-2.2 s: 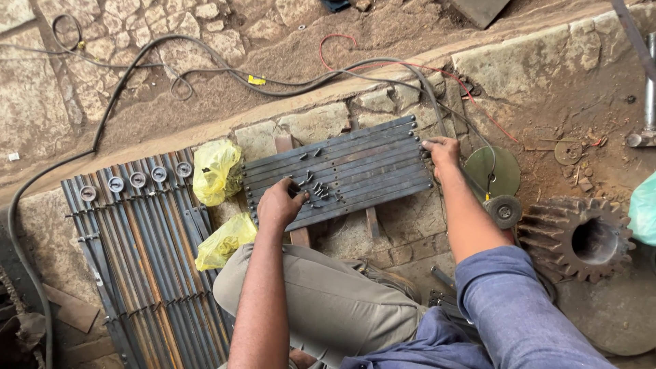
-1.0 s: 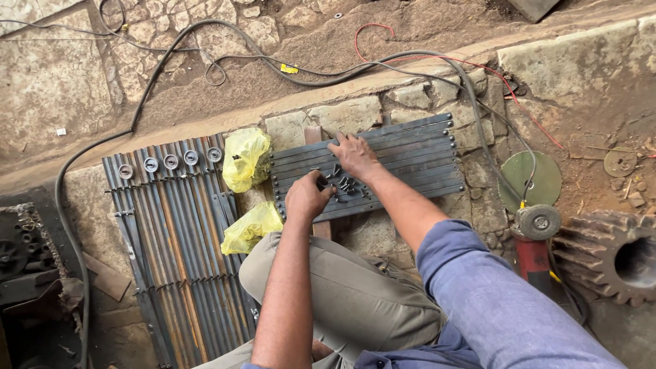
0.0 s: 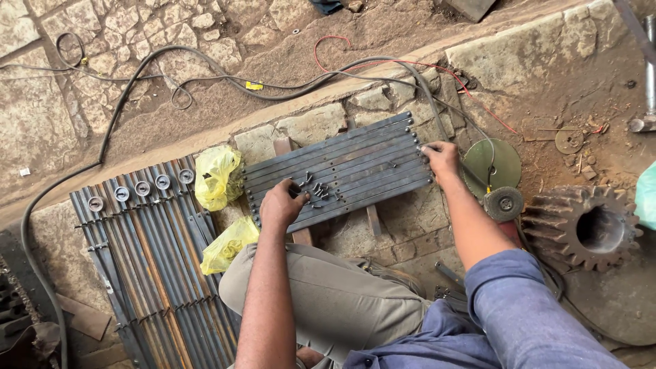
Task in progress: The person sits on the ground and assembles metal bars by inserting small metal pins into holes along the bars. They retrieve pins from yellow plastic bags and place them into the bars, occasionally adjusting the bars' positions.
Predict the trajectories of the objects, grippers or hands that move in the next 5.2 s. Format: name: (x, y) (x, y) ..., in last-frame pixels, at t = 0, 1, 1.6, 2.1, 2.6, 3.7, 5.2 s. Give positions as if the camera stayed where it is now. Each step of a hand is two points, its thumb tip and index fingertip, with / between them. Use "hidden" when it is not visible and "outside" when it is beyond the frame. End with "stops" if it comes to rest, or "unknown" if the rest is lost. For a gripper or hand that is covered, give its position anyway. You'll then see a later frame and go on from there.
right hand: (422, 148)/(423, 147) (411, 156)/(413, 154) (418, 155)/(423, 154) (364, 172)/(363, 160) (340, 186)/(332, 180) (425, 161)/(423, 158) (428, 163)/(431, 157)

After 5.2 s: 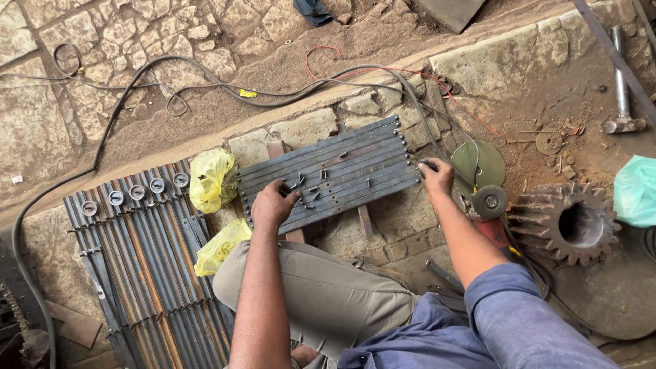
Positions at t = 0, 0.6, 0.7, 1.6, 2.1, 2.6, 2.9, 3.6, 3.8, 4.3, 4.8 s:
bunch of small metal pins: (311, 189) (311, 189) (311, 189) (311, 189) (311, 189) (311, 189) (311, 189) (308, 175) (331, 167) (324, 156) (325, 162)
left hand: (299, 194)/(287, 191) (300, 195)/(287, 191) (300, 195)/(287, 191) (298, 196)/(286, 193) (300, 194)/(288, 188) (287, 200)/(285, 189) (280, 201)/(278, 189) (286, 196)/(274, 193) (287, 195)/(275, 194) (287, 202)/(276, 200) (286, 207)/(276, 204)
right hand: (418, 166)/(421, 160) (411, 168)/(416, 163) (407, 166)/(413, 160) (418, 173)/(421, 171) (416, 177)/(422, 174) (361, 175)/(364, 155) (331, 177)/(338, 158) (305, 185)/(299, 182) (325, 182)/(321, 168) (310, 173)/(309, 147) (318, 195)/(308, 160)

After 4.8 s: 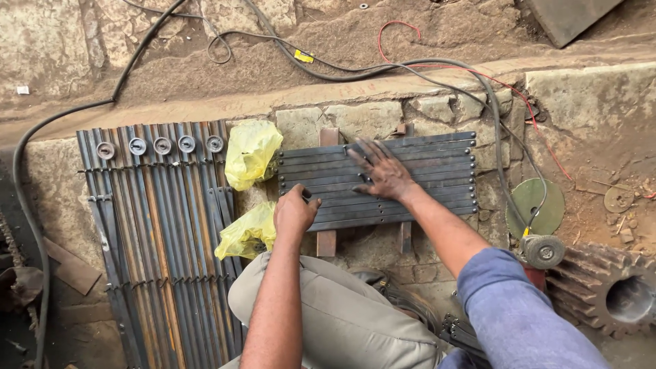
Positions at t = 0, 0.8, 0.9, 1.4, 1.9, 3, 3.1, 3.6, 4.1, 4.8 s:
fuller yellow plastic bag: (252, 154) (252, 154) (252, 154) (252, 154) (252, 154) (260, 155) (264, 155) (265, 154) (250, 154) (265, 163)
bunch of small metal pins: (377, 167) (383, 167) (379, 166) (373, 159) (373, 144) (390, 131) (380, 137) (322, 200) (262, 166) hidden
left hand: (319, 202)/(306, 196) (317, 206)/(306, 196) (318, 207)/(307, 196) (318, 205)/(307, 197) (321, 204)/(308, 198) (297, 191)/(274, 175) (304, 198)/(281, 177) (287, 197)/(266, 175) (258, 190)/(234, 173) (289, 205)/(271, 189)
right hand: (353, 191)/(350, 152) (356, 186)/(352, 149) (353, 184)/(349, 149) (351, 160)/(350, 143) (351, 137)/(362, 141) (403, 103)/(391, 119) (393, 119)/(381, 125) (323, 173)/(310, 179) (272, 144)/(260, 149) (322, 182)/(312, 181)

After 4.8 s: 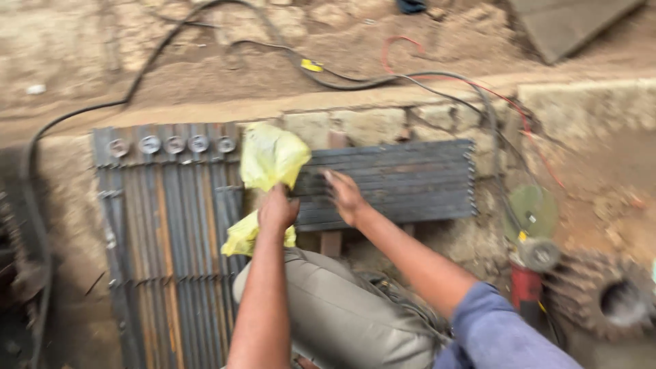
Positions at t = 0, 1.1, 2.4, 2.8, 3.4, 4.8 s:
flat steel bar with holes: (381, 220) (407, 220) (249, 165) (44, 269) (142, 255) (141, 257)
fuller yellow plastic bag: (273, 157) (287, 148) stops
left hand: (295, 197)/(278, 181) (315, 232)/(303, 225) (89, 249)/(79, 245) outside (72, 332)/(87, 336) (74, 315)/(87, 310)
right hand: (328, 174)/(317, 174) (497, 199)/(494, 197) (408, 38)/(396, 44) unknown

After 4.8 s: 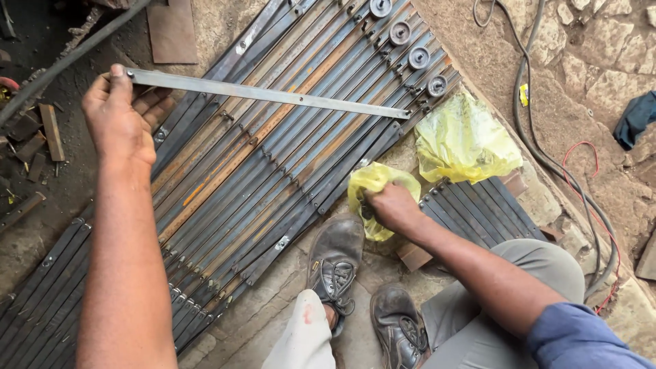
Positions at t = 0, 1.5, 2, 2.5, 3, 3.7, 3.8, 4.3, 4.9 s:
flat steel bar with holes: (272, 95) (269, 83) (272, 81) (274, 107) (260, 128) (257, 138) (257, 139) (260, 148) (270, 162)
left hand: (115, 65)/(134, 75) (110, 38)/(128, 46) (112, 23)/(131, 30) (126, 83)/(141, 79) (114, 116)/(118, 111) (120, 139)/(114, 138) (120, 141)/(113, 140) (121, 160)/(128, 153) (144, 198)/(145, 190)
right hand: (380, 206)/(375, 199) (417, 108)/(415, 105) (370, 170)/(356, 152) (367, 165)/(357, 150) (363, 163)/(355, 151) stops

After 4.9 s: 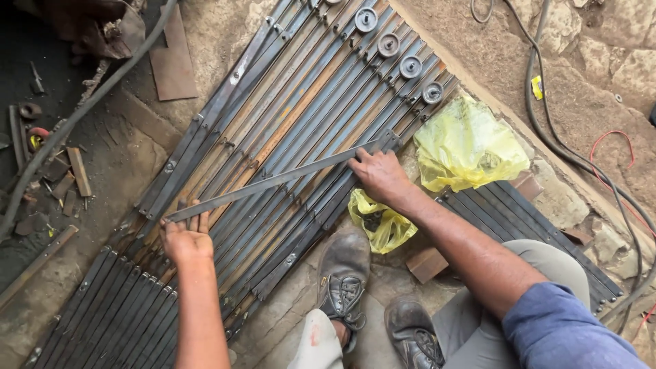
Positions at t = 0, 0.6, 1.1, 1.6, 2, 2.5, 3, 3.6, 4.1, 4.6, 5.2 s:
flat steel bar with holes: (279, 179) (288, 194) (292, 197) (292, 199) (293, 205) (297, 215) (285, 220) (287, 218) (285, 219) (299, 215) (304, 216)
left hand: (164, 223)/(165, 215) (175, 248)/(175, 239) (182, 259)/(183, 250) (181, 263)/(182, 256) (189, 273)/(196, 259) (204, 293)/(208, 283) (205, 297)/(215, 290) (209, 299)/(220, 295) (210, 294)/(222, 292) (221, 286)/(228, 287) (223, 277)/(219, 283)
right hand: (368, 178)/(355, 162) (408, 139)/(397, 130) (397, 141)/(393, 135) (397, 140)/(393, 139) (396, 138)/(394, 134) (345, 151)/(334, 139) (251, 223)/(284, 209) (275, 205)/(295, 203) (275, 206)/(295, 207) (288, 205)/(285, 196) (413, 144)/(403, 136)

